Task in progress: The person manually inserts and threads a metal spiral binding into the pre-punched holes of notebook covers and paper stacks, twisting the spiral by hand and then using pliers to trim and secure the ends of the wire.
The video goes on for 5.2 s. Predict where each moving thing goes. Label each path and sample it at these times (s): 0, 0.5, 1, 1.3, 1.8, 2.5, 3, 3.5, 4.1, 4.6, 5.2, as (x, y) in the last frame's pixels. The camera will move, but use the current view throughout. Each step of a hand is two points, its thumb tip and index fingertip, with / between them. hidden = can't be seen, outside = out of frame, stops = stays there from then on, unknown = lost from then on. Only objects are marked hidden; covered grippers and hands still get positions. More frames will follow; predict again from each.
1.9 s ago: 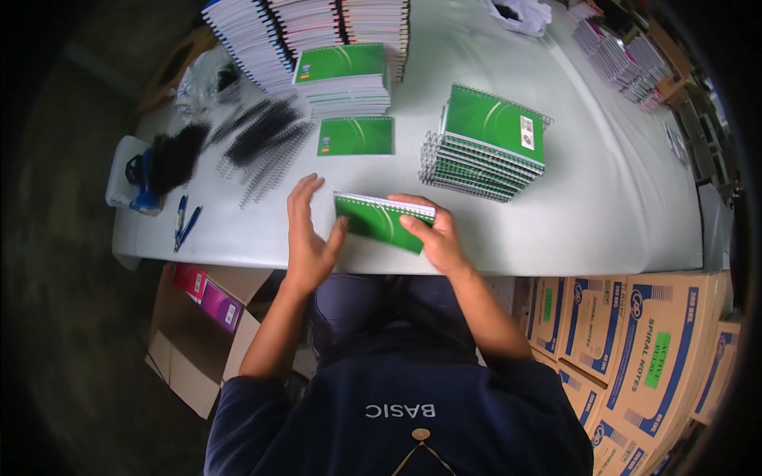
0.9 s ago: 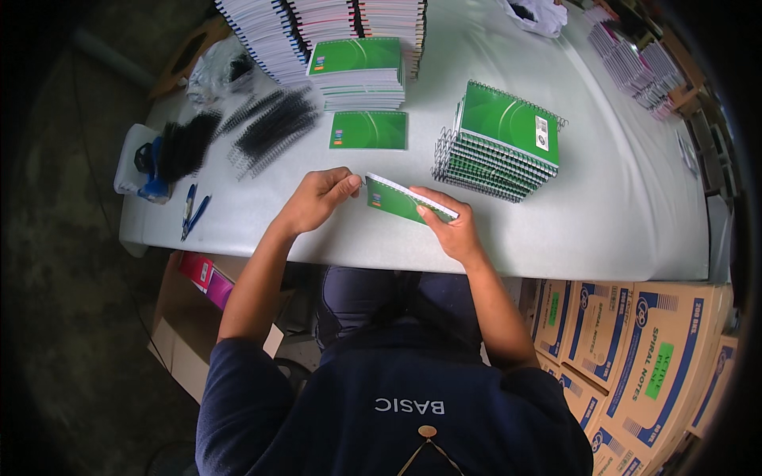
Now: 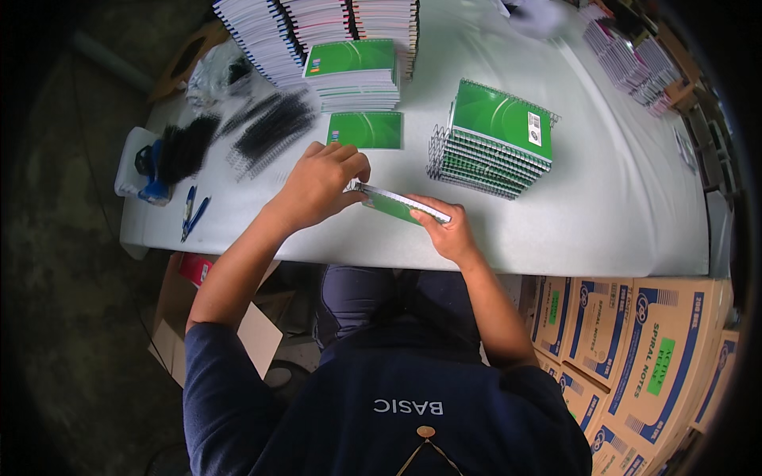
green notebook: (400, 205) (400, 207) (401, 204) (402, 200) (405, 198) (400, 203) (382, 223) (365, 252) (367, 257) (369, 235) (377, 234)
black wire spiral: (337, 190) (338, 190) (320, 210) (317, 200) (331, 199) (331, 187) (327, 186) (316, 231) (338, 237) (351, 220) (350, 225)
left hand: (358, 195)/(360, 181) (358, 198)/(362, 177) (347, 177)/(357, 177) (322, 171)/(332, 161) (345, 185)/(346, 194) (349, 196)/(361, 173) (373, 251)/(358, 195) (354, 265)/(313, 201) (383, 286)/(357, 233) (397, 315)/(393, 257) (387, 251)/(399, 227)
right hand: (414, 212)/(407, 197) (413, 215)/(406, 199) (415, 212)/(408, 195) (416, 211)/(410, 194) (417, 206)/(411, 188) (411, 213)/(405, 195) (399, 231)/(394, 210) (386, 258)/(369, 240) (381, 260)/(368, 240) (378, 254)/(372, 223) (381, 244)/(377, 225)

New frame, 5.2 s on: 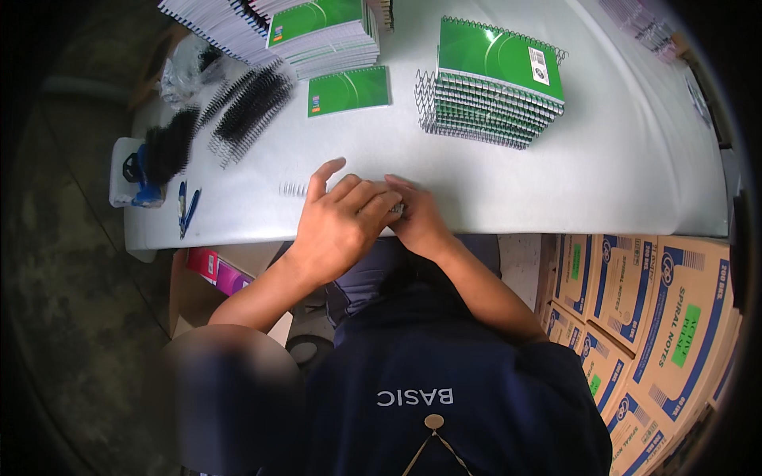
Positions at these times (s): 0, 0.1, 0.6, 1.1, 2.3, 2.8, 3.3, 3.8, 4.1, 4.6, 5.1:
green notebook: (371, 202) (373, 207) (376, 204) (502, 50) stops
green notebook: (349, 90) (349, 90) (349, 90) (349, 90) (398, 237) (424, 169) (426, 158) (423, 159) (425, 160) (402, 192) (374, 230)
black wire spiral: (339, 196) (337, 205) (341, 203) (509, 25) hidden hidden hidden hidden hidden hidden hidden
black wire spiral: hidden hidden hidden hidden hidden (262, 132) (320, 157) (342, 148) (341, 146) (326, 154) (308, 205)
left hand: (383, 220)/(392, 192) (385, 214)/(389, 188) (390, 211)/(389, 185) (476, 74)/(466, 38) (372, 252)/(393, 222) (284, 122)/(274, 119) (330, 148)/(329, 145) (355, 131)/(353, 148) (366, 153)/(370, 136) (388, 245)/(370, 177) (369, 247)/(312, 180)
right hand: (378, 212)/(370, 192) (376, 211)/(366, 193) (374, 211)/(370, 197) (591, 99)/(564, 68) (413, 244)/(392, 242) (431, 179)/(423, 157) (436, 171)/(428, 154) (435, 170)/(426, 152) (430, 170)/(422, 151) (411, 201)/(404, 181) (393, 226)/(374, 211)

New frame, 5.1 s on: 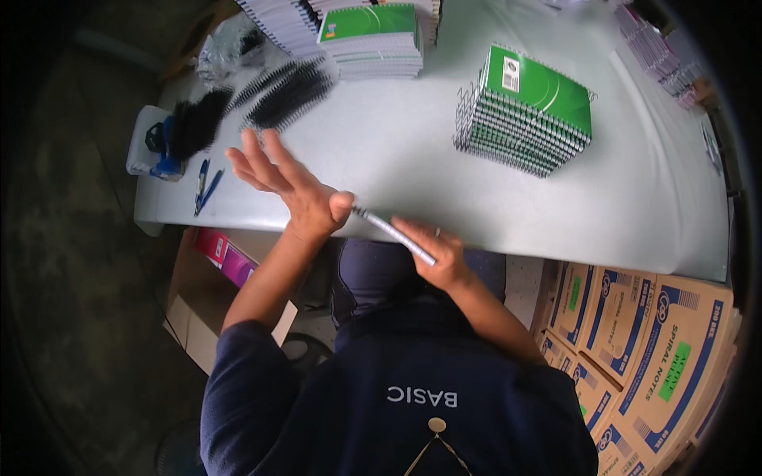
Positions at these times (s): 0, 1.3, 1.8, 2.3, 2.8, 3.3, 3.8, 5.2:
green notebook: (394, 236) (409, 225) (411, 199) (418, 204) (493, 162) (537, 50) (541, 82) (541, 86)
green notebook: (368, 23) (368, 23) (368, 23) (368, 23) (368, 23) (368, 23) (368, 23) (417, 171)
black wire spiral: (339, 200) (364, 184) (381, 185) (386, 184) (474, 131) (551, 35) (543, 62) (546, 65)
left hand: (390, 250)/(348, 177) (421, 284)/(411, 208) (422, 219)/(436, 197) (430, 218)/(441, 201) (473, 157)/(412, 67) (587, 95)/(596, 86) (485, 65)/(474, 80) (378, 194)/(363, 150)
right hand: (415, 234)/(402, 215) (401, 225)/(399, 196) (411, 209)/(410, 189) (410, 208)/(409, 199) (510, 190)/(516, 156) (592, 121)/(595, 103) (579, 115)/(586, 105) (435, 184)/(425, 166)

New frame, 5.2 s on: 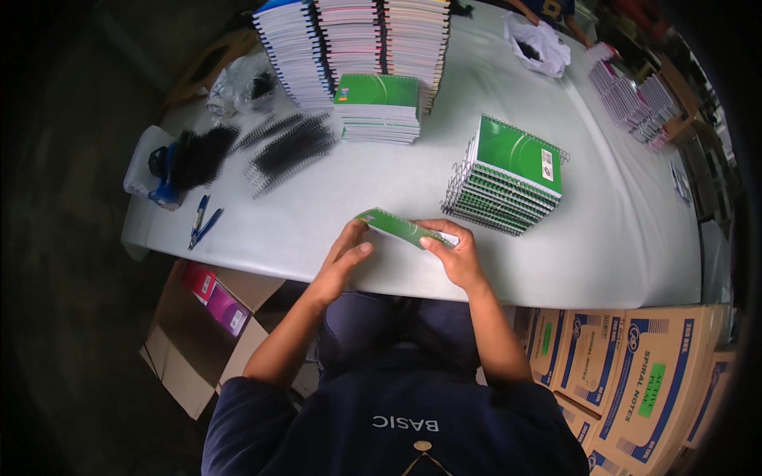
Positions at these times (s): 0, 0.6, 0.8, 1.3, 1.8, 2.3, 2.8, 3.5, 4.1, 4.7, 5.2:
green notebook: (406, 230) (408, 245) (402, 240) (406, 233) (402, 229) (420, 231) (416, 231) (420, 234) stops
black wire spiral: hidden hidden (289, 172) (289, 168) (316, 187) (357, 211) (366, 235) (394, 264) (448, 306) (367, 220) (367, 217)
left hand: (376, 250)/(363, 209) (377, 241)/(384, 217) (308, 183)/(301, 167) (286, 157)/(289, 169) (320, 180)/(317, 173) (363, 206)/(357, 218) (373, 229)/(365, 239) (398, 262)/(391, 270) (444, 297)/(444, 300) (386, 221)/(372, 223) (379, 208)/(367, 228)
right hand: (425, 243)/(417, 227) (426, 257)/(419, 234) (423, 254)/(412, 231) (427, 251)/(418, 235) (426, 247)/(420, 223) (435, 241)/(430, 219) stops

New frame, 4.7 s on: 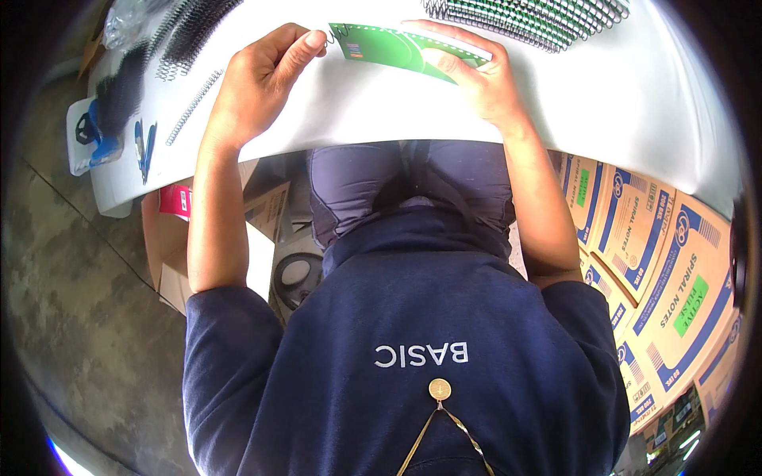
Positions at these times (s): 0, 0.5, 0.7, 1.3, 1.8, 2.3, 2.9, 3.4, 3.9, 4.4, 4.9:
green notebook: (405, 51) (404, 49) (403, 50) (401, 50) (395, 75) (385, 118) (374, 123) (358, 124) (345, 92) (347, 90) (454, 44)
black wire spiral: (300, 50) (298, 47) (296, 47) (286, 31) (289, 52) (308, 104) (277, 83) (296, 97) (333, 80) (330, 82) (462, 22)
left hand: (326, 41)/(314, 52) (308, 27)/(308, 61) (301, 26)/(298, 72) (315, 48)/(318, 19) (351, 68)/outside (385, 196)/(341, 114) (384, 176)/(337, 98) (375, 149)/(277, 59) (413, 182)/(389, 106) (398, 95)/(412, 73) (489, 25)/outside
right hand: (427, 54)/(411, 26) (428, 56)/(411, 30) (425, 57)/(408, 32) (422, 58)/(406, 33) (415, 85)/(394, 61) (404, 117)/(376, 93) (385, 134)/(361, 110) (375, 129)/(344, 102) (370, 106)/(366, 77) (377, 101)/(373, 92) (482, 39)/outside

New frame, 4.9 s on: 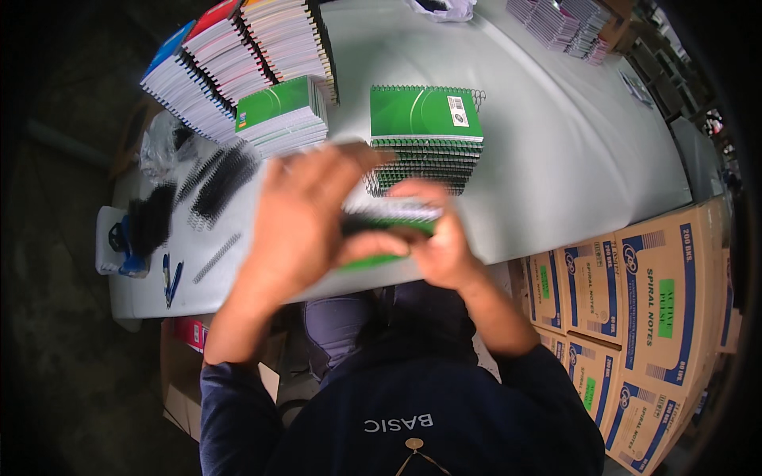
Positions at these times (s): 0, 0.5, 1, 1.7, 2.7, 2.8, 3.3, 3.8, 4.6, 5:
green notebook: (375, 232) (427, 106) stops
green notebook: (273, 102) (273, 102) (277, 123) (275, 193) stops
green notebook: hidden hidden hidden (348, 225) (353, 240) (356, 235) (352, 240) (349, 251) (342, 275) (337, 277)
black wire spiral: (375, 221) (417, 132) (426, 134) stops
black wire spiral: (215, 257) (215, 257) (215, 257) (215, 257) (227, 249) (265, 259) (275, 246) (256, 251) (282, 253) (279, 258)
left hand: (385, 221)/(373, 185) (381, 115)/(366, 107) (278, 151)/(284, 130) (278, 217)/(275, 190) (243, 239)/(241, 235) (278, 241)/(284, 246) (301, 243)/(293, 226) (314, 247)/(302, 214) (354, 329)/(318, 273) (357, 327)/(328, 276)
right hand: (389, 224)/(399, 184) (472, 121)/(485, 95) (400, 224)/(393, 185) (375, 232)/(369, 219) (364, 240)/(351, 225) (370, 240)/(356, 226) (365, 244)/(352, 230) (362, 255)/(348, 240) (351, 283)/(331, 268) (353, 279)/(333, 263)

